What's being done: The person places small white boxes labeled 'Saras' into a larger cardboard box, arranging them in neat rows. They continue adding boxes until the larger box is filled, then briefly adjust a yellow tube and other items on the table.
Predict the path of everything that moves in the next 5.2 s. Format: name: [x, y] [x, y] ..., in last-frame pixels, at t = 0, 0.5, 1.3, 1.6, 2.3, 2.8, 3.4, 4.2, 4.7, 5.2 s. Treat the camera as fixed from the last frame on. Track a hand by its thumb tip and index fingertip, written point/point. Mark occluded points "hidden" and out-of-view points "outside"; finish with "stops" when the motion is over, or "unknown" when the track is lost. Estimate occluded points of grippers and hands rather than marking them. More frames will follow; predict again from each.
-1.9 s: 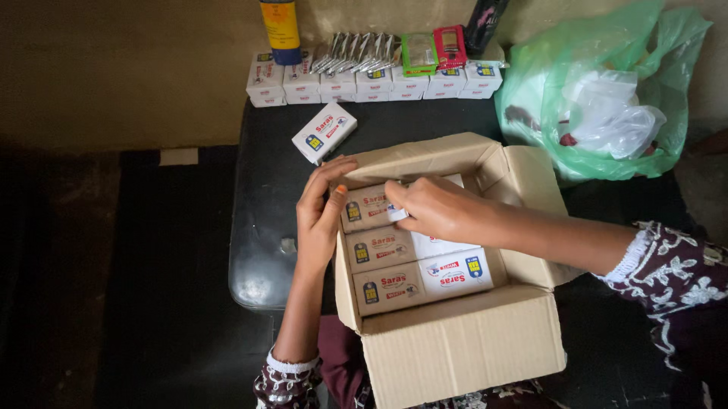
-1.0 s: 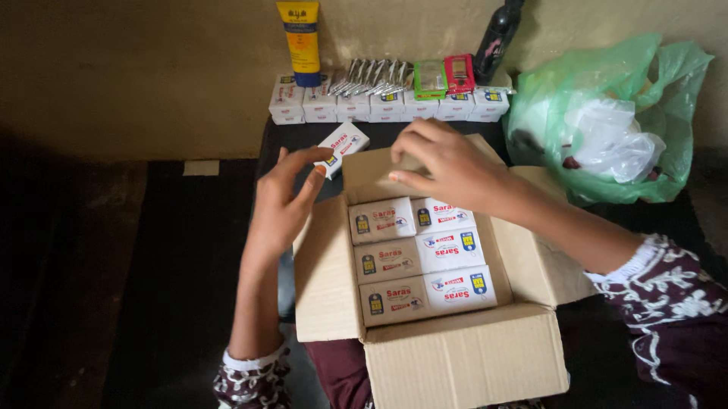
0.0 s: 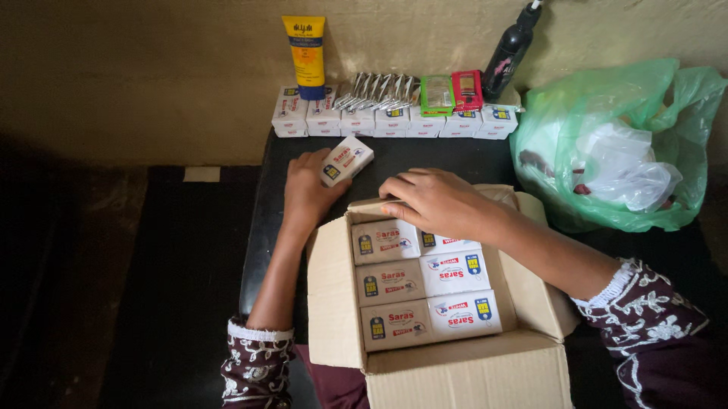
white Saras soap box: [346, 161] [342, 148] [404, 233] [423, 251] [469, 242] [455, 235] [447, 235] [445, 234] [444, 234] [448, 226]
left hand: [346, 184]/[328, 150] [340, 180]/[322, 132] [410, 271]/[381, 194] [435, 294]/[409, 210] [399, 263]/[398, 231] [402, 267]/[402, 248] [400, 264]/[393, 263] [404, 283]/[400, 272] [403, 279]/[396, 272] [394, 271]/[399, 250]
right hand: [385, 210]/[390, 198] [389, 191]/[398, 177] [429, 257]/[420, 198] [434, 278]/[430, 218] [488, 273]/[483, 221] [473, 264]/[469, 216] [468, 260]/[461, 215] [465, 258]/[463, 231] [467, 259]/[462, 229] [480, 227]/[487, 214]

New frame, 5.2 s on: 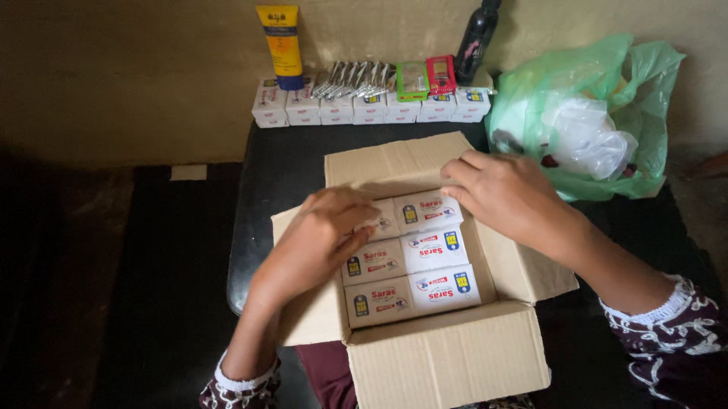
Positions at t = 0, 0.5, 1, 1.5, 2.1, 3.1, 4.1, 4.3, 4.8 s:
yellow tube with blue cap: [282, 47] [282, 47] [282, 47] [282, 47] [282, 47] [274, 39] [309, 1] outside [381, 25]
white Saras soap box: [270, 98] [270, 98] [270, 98] [270, 98] [270, 98] [270, 98] [261, 86] stops
left hand: [368, 236]/[372, 218] [393, 164]/[394, 132] [431, 131]/[416, 83] [418, 140]/[411, 93] [408, 133]/[401, 108] [285, 95]/[250, 87] [282, 99]/[253, 86] [281, 98]/[252, 85] [276, 96]/[255, 84]
right hand: [446, 193]/[452, 181] [484, 85]/[489, 76] [470, 52]/[486, 45] [448, 95]/[454, 88] [435, 107]/[428, 96] [280, 36]/outside outside outside [387, 17]/outside

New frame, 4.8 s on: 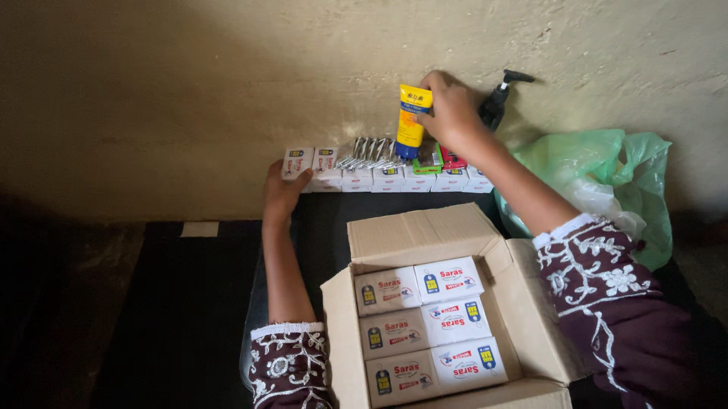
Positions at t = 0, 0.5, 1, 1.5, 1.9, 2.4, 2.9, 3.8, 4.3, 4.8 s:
yellow tube with blue cap: [412, 120] [419, 124] [418, 134] [426, 112] [426, 124] stops
white Saras soap box: [297, 162] [296, 167] [297, 172] [299, 175] [311, 175] [377, 211] [379, 213] [381, 203] [439, 234] [427, 323]
white Saras soap box: hidden [302, 190] [303, 195] [301, 200] [297, 202] [360, 200] [362, 211] stops
left hand: [309, 172]/[289, 159] [307, 178]/[287, 166] [290, 173]/[277, 175] [290, 176]/[278, 175] [295, 175]/[298, 156] [362, 206]/[354, 174] [363, 289]/[345, 312] [365, 355]/[361, 378] [355, 336]/[351, 361] [414, 273]/[398, 268]
right hand: [418, 116]/[426, 87] [428, 121]/[438, 77] [426, 108]/[416, 74] [405, 132]/[389, 105] [391, 173]/[412, 167] [400, 204]/[409, 185] [393, 218]/[396, 200] [393, 206]/[394, 185] [465, 233]/[460, 207] [444, 316]/[445, 302]

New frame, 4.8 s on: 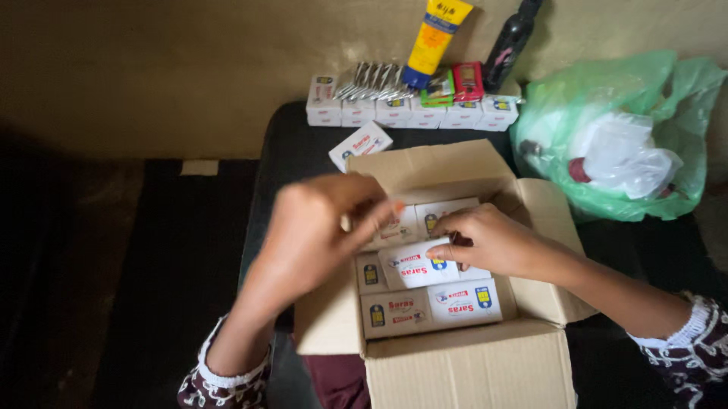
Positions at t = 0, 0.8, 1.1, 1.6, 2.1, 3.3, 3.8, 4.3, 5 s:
white Saras soap box: [419, 264] [396, 266] [386, 269] [397, 266] stops
white Saras soap box: [361, 147] [361, 147] [361, 147] [354, 148] [351, 158] [471, 260] [449, 263] stops
left hand: [394, 207]/[377, 202] [360, 238]/[361, 184] [364, 239]/[355, 187] [357, 241]/[353, 192] [355, 242]/[350, 195] [409, 280]/[408, 225] [422, 288]/[425, 232] [420, 288]/[420, 237] [421, 286]/[420, 239]
right hand: [434, 256]/[437, 242] [425, 292]/[403, 249] [418, 293]/[397, 256] [386, 163]/[380, 141] [372, 169]/[347, 140] [492, 290]/[468, 236] [466, 294]/[460, 249] [465, 285]/[463, 242] [480, 280]/[465, 247]

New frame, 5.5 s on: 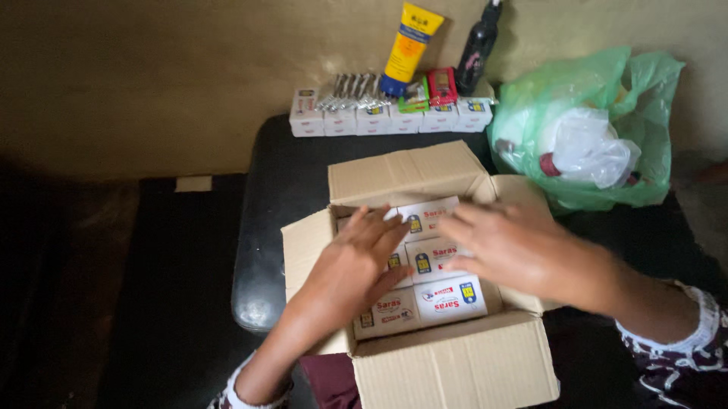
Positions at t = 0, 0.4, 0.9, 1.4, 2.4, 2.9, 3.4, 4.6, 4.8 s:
white Saras soap box: [306, 105] [306, 105] [306, 105] [303, 100] [298, 100] [295, 106] [290, 89] [335, 141] [335, 142]
white Saras soap box: [308, 130] [308, 130] [308, 130] [308, 130] [308, 130] [292, 128] [302, 122] [293, 113] [286, 110]
left hand: [407, 271]/[404, 223] [397, 212]/[383, 168] [397, 216]/[381, 174] [396, 219]/[378, 175] [283, 131]/[281, 107] [265, 95]/[290, 98] [275, 100]/[293, 113] [295, 122]/[276, 106] [266, 116]/[280, 112]
right hand: [444, 266]/[444, 229] [410, 173]/[420, 154] [330, 126]/[303, 94] [321, 140]/[289, 111] [308, 119]/[297, 111] [312, 131]/[297, 118] [293, 97]/[293, 81] [329, 147]/[328, 125] [336, 148]/[331, 126]

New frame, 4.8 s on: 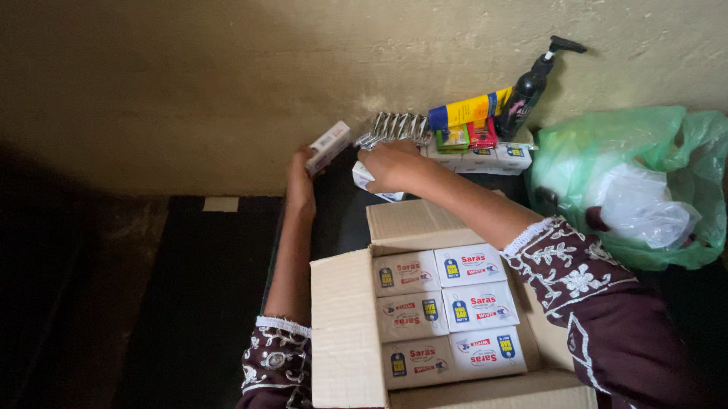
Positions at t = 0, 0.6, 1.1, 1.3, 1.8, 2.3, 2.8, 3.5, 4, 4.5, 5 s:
white Saras soap box: [374, 182] [373, 190] [391, 190] stops
white Saras soap box: [328, 147] [332, 145] [347, 145] [364, 157] [433, 258] [450, 328] [444, 355] [439, 355] [430, 355] stops
left hand: [306, 151]/[319, 146] [308, 148]/[320, 145] [342, 161]/[327, 134] [356, 180]/[339, 139] [406, 289]/[418, 231] [432, 362]/[427, 301] [421, 392]/[425, 327] [404, 343]/[416, 329] [417, 316]/[414, 286] [415, 311]/[411, 279] [412, 307]/[411, 281]
right hand: [374, 188]/[370, 165] [363, 207]/[354, 170] [381, 185]/[378, 164] [408, 173]/[419, 127] [445, 286]/[441, 220] [469, 358]/[460, 294] [463, 387]/[448, 326] [457, 370]/[446, 321] [465, 371]/[452, 338] [456, 371]/[448, 348] [461, 361]/[450, 342]

